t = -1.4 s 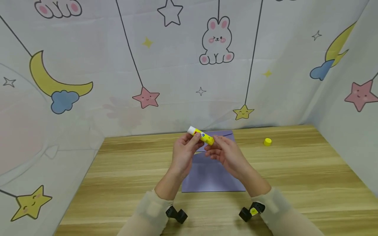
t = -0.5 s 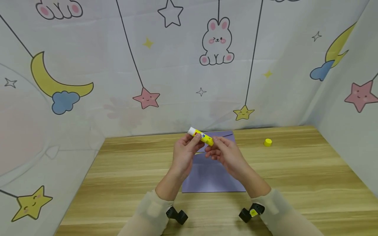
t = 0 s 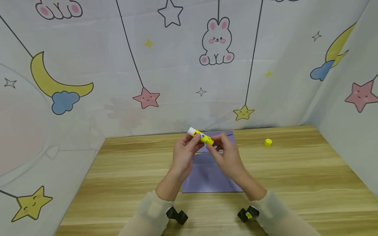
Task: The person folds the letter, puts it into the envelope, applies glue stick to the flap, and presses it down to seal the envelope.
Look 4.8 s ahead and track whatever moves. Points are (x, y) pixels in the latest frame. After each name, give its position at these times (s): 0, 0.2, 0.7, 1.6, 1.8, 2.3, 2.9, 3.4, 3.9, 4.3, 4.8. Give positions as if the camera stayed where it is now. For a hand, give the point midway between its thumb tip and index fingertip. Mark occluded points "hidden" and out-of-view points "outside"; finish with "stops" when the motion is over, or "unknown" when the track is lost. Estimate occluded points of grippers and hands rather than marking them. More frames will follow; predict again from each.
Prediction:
yellow glue stick: (201, 136) (201, 136) (202, 137) (196, 136) (194, 137) (185, 142) (184, 147) (188, 145) (199, 145) (202, 146) (202, 148)
yellow glue stick cap: (268, 142) (268, 142) (268, 142) (268, 142) (268, 142) (268, 142) (266, 142) (245, 138) (219, 141) (214, 142) (213, 144)
left hand: (197, 133) (197, 134) (198, 134) (194, 132) (193, 134) (187, 140) (184, 147) (188, 145) (197, 145) (199, 146) (200, 147)
right hand: (205, 143) (206, 140) (207, 141) (212, 140) (228, 136) (257, 135) (260, 141) (241, 137) (216, 141) (212, 143) (210, 145)

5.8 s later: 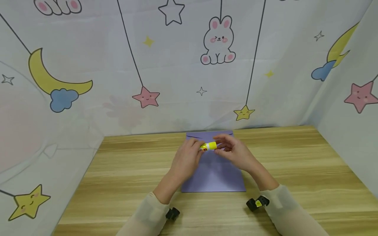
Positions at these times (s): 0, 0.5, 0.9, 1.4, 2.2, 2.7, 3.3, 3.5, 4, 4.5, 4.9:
yellow glue stick cap: (213, 146) (213, 147) (212, 147) (213, 147) (213, 148) (212, 147) (213, 149) (213, 150) (210, 143) (199, 138) (197, 143)
right hand: (210, 145) (211, 147) (209, 146) (210, 148) (210, 148) (209, 147) (209, 150) (210, 151) (209, 145) (205, 149) (203, 153)

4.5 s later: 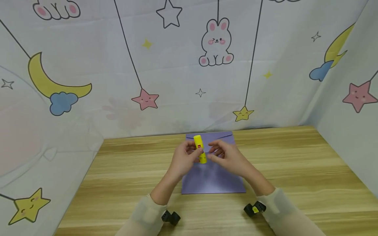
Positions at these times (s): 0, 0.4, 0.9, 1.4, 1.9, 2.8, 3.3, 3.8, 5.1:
yellow glue stick: (201, 153) (206, 153) (209, 153) (222, 147) (243, 143) (265, 143) stops
yellow glue stick cap: (198, 140) (196, 144) (198, 146) (211, 139) (233, 137) (255, 139) stops
left hand: (198, 146) (201, 149) (202, 149) (196, 144) (187, 147) (181, 154) (182, 154) unknown
right hand: (204, 150) (202, 154) (203, 153) (215, 148) (236, 143) (258, 143) (259, 143) (259, 143) (225, 154)

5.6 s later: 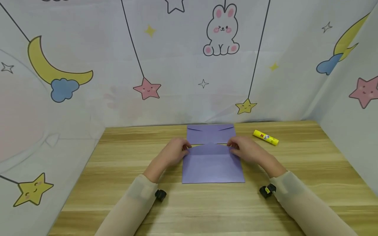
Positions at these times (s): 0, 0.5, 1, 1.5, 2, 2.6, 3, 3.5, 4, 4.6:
left hand: (186, 149) (187, 149) (187, 153) (187, 157) (187, 160) (188, 160) (188, 160) (188, 160) (202, 161) (219, 161)
right hand: (226, 148) (227, 147) (228, 152) (228, 157) (218, 161) (196, 160) (206, 161) (227, 158) stops

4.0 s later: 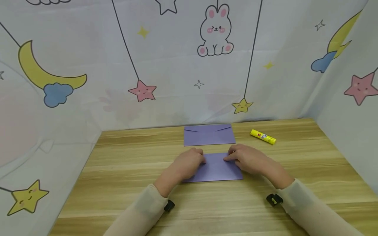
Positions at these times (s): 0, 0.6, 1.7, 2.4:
left hand: (199, 162) (216, 162) (185, 169) unknown
right hand: (225, 158) (225, 158) (229, 166) unknown

